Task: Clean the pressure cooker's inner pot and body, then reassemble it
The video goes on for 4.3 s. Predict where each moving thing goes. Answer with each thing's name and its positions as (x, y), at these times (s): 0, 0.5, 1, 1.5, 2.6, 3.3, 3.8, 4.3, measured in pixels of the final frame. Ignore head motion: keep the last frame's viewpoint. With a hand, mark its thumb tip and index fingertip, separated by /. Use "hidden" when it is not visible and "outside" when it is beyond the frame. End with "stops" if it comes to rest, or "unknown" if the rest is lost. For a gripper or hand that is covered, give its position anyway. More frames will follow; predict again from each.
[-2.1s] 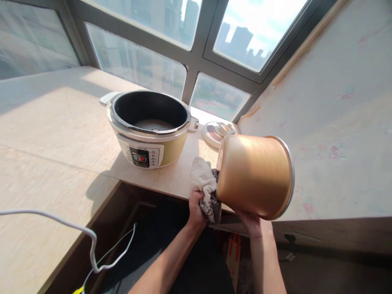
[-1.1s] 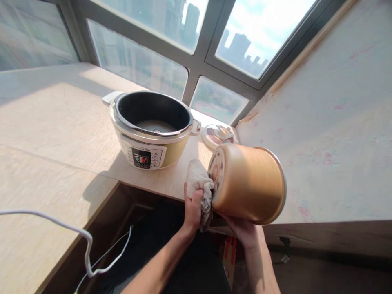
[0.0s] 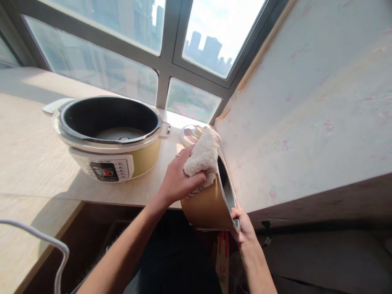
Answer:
copper-colored inner pot: (209, 198) (210, 179) (202, 175) (201, 174) (200, 175) (202, 178) (204, 174) (206, 171)
white and gray cleaning cloth: (203, 158) (173, 171) (165, 175) (165, 176) (164, 188) (164, 196) (167, 175) (172, 177)
left hand: (200, 173)/(200, 148) (180, 179)/(168, 168) (172, 182)/(159, 173) (172, 182)/(159, 175) (168, 194)/(156, 187) (160, 191)/(159, 186) (169, 172)/(167, 168) (172, 176)/(168, 170)
right hand: (229, 215)/(226, 194) (229, 191)/(225, 179) (221, 181)/(217, 170) (220, 179)/(216, 168) (219, 176)/(220, 175) (220, 189)/(221, 186) unknown

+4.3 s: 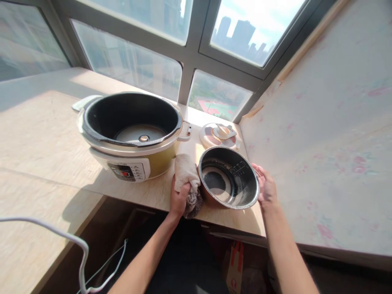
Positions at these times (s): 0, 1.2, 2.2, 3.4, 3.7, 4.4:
copper-colored inner pot: (227, 179) (225, 183) (225, 182) (228, 186) (230, 187) (231, 190)
white and gray cleaning cloth: (189, 183) (187, 177) (185, 178) (196, 188) (199, 192) (195, 171)
left hand: (189, 181)/(185, 173) (188, 172)/(189, 164) (187, 180)/(183, 169) (202, 205)/(187, 180) (206, 205)/(191, 177) (200, 162)/(205, 160)
right hand: (254, 167)/(251, 166) (247, 185)/(243, 175) (241, 202)/(248, 185) (246, 197)/(252, 187) (249, 204)/(251, 187) (255, 188)/(248, 170)

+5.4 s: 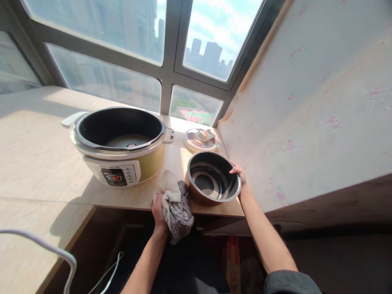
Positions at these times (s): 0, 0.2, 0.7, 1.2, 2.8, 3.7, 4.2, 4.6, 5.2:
copper-colored inner pot: (213, 178) (211, 174) (211, 170) (211, 170) (211, 170) (211, 177) (210, 179) (202, 178) (202, 171)
white and gray cleaning cloth: (174, 204) (184, 206) (213, 212) (256, 213) (235, 182) hidden hidden (236, 153) (43, 120)
right hand: (231, 171)/(228, 161) (229, 171)/(230, 164) (259, 186)/(249, 177) (255, 213)/(264, 201) (231, 181)/(241, 175) unknown

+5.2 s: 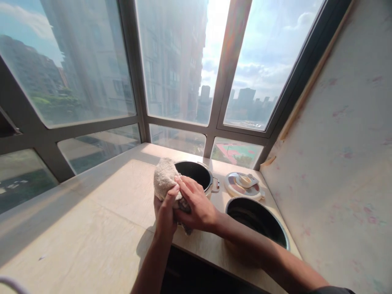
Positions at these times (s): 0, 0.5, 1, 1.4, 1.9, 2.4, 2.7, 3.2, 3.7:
white and gray cleaning cloth: (169, 185) (184, 157) (191, 163) (195, 168) (194, 167) (201, 182) (195, 188) (184, 190) (183, 165)
left hand: (180, 185)/(175, 179) (184, 164)/(180, 150) unknown
right hand: (174, 213)/(173, 179) (205, 167)/(208, 160) (201, 165)/(198, 166) (202, 163)/(200, 167) (203, 162)/(202, 168) stops

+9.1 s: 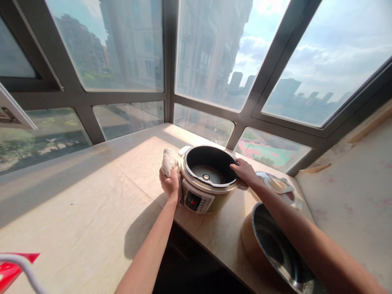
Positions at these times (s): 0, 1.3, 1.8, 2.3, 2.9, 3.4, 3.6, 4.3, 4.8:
white and gray cleaning cloth: (169, 164) hidden hidden (170, 172) (199, 203) (223, 210) (219, 214) (206, 225) (202, 228)
right hand: (233, 165)/(233, 164) (235, 166)/(233, 164) (236, 165)/(232, 162) (236, 166)/(232, 162) (236, 165)/(232, 162) (236, 165)/(232, 163) (235, 165)/(232, 164) (236, 164)/(232, 163) (241, 159)/(237, 163)

